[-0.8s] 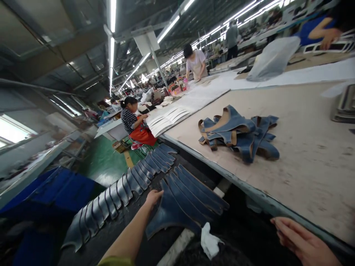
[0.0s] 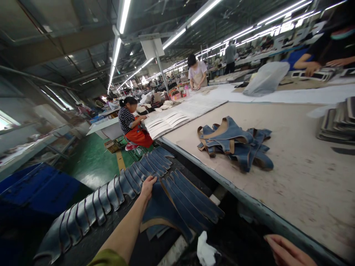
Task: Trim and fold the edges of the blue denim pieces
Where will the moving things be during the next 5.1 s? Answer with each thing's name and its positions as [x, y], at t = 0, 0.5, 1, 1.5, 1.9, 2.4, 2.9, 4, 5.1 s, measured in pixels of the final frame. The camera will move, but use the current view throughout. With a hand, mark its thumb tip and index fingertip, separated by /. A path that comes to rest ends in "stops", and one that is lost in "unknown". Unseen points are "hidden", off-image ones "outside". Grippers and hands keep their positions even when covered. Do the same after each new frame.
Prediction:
blue denim piece with tan backing: [160, 207] [196, 176] outside outside outside outside outside outside outside
left hand: [160, 176]/[159, 179] [183, 174]/[189, 167] outside outside outside outside outside outside outside

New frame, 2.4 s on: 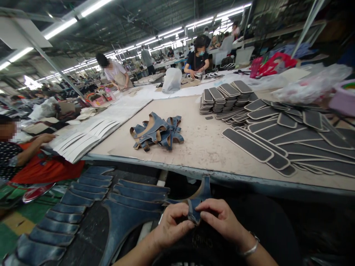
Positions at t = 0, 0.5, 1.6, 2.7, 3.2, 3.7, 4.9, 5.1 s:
blue denim piece with tan backing: [195, 207] [192, 212] [192, 205] [190, 205] [193, 210] [195, 211] [191, 197] [203, 207]
left hand: [194, 225]/[196, 224] [192, 225]/[191, 226] [194, 211]/[194, 213] [190, 207]/[188, 216] [192, 206]/[195, 212] [193, 207]/[196, 214] [176, 173]/[192, 184] [201, 214]/[212, 223]
right hand: [201, 214]/[198, 213] [198, 225]/[194, 226] [196, 208]/[197, 191] [197, 203]/[201, 213] [196, 207]/[200, 224] unknown

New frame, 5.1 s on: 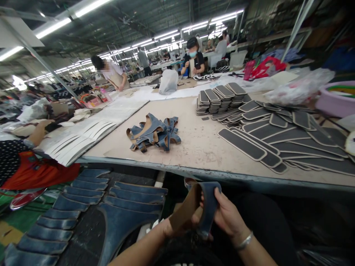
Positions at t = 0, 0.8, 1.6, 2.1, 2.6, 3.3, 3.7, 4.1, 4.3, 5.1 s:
blue denim piece with tan backing: [201, 205] [193, 206] [190, 199] [190, 198] [189, 198] [190, 201] [191, 201] stops
left hand: [199, 212]/[210, 221] [189, 213]/[194, 213] [193, 210]/[194, 216] unknown
right hand: [214, 189]/[206, 191] [196, 203]/[198, 207] [197, 205]/[196, 206] [178, 174]/[180, 167] [198, 197]/[195, 205] [193, 200]/[197, 213] [193, 207]/[200, 217] [195, 207]/[202, 216] [194, 208]/[199, 217] [194, 204]/[196, 217]

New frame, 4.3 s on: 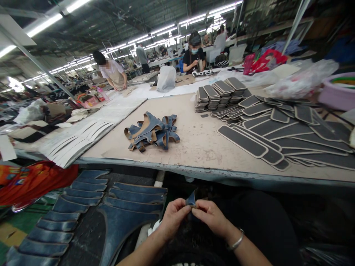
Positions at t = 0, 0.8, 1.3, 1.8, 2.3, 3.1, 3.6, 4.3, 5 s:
blue denim piece with tan backing: [191, 202] [192, 203] [201, 202] [202, 209] [145, 125] stops
blue denim piece with tan backing: [119, 222] [119, 222] [119, 222] [119, 222] [119, 222] [118, 230] [88, 236] [181, 199] [199, 203]
left hand: [192, 206]/[190, 211] [191, 208]/[186, 212] [202, 236]/[199, 213] [201, 230]/[205, 231] [126, 113]/[132, 118] [105, 206]/[102, 212] [70, 212]/[69, 216] [172, 190]/[176, 184] [196, 200]/[195, 211]

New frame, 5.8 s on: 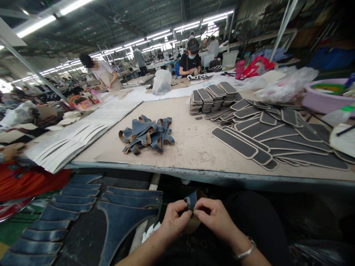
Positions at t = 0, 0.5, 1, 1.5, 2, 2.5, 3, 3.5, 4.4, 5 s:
left hand: [191, 211]/[191, 219] [190, 207]/[194, 213] [190, 208]/[197, 212] [192, 209]/[195, 207] [188, 202]/[188, 212] [187, 200]/[187, 210] [191, 206]/[191, 209] [185, 199]/[183, 208] [190, 203]/[187, 214] [187, 203]/[183, 216]
right hand: [197, 211]/[195, 215] [195, 208]/[194, 206] [194, 208]/[193, 195] [199, 205]/[194, 189] [195, 210]/[192, 187] [194, 205]/[195, 184] [195, 208]/[193, 185] [191, 210]/[190, 188] [194, 205]/[192, 189] [191, 206]/[191, 214]

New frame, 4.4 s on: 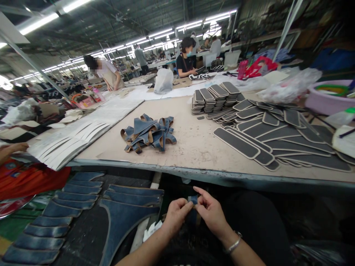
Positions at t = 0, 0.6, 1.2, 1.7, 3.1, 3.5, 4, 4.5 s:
blue denim piece with tan backing: [192, 204] [193, 204] [179, 207] [201, 198] [190, 201] [192, 202] [188, 200] [190, 203]
left hand: [193, 202]/[189, 212] [190, 202]/[186, 214] [177, 176]/[182, 180] unknown
right hand: [196, 204]/[194, 188] [193, 205]/[193, 212] [200, 220]/[189, 220] [204, 188]/[194, 195] [195, 209]/[192, 195] [197, 205]/[195, 187] [194, 207]/[193, 190] [193, 207]/[195, 217]

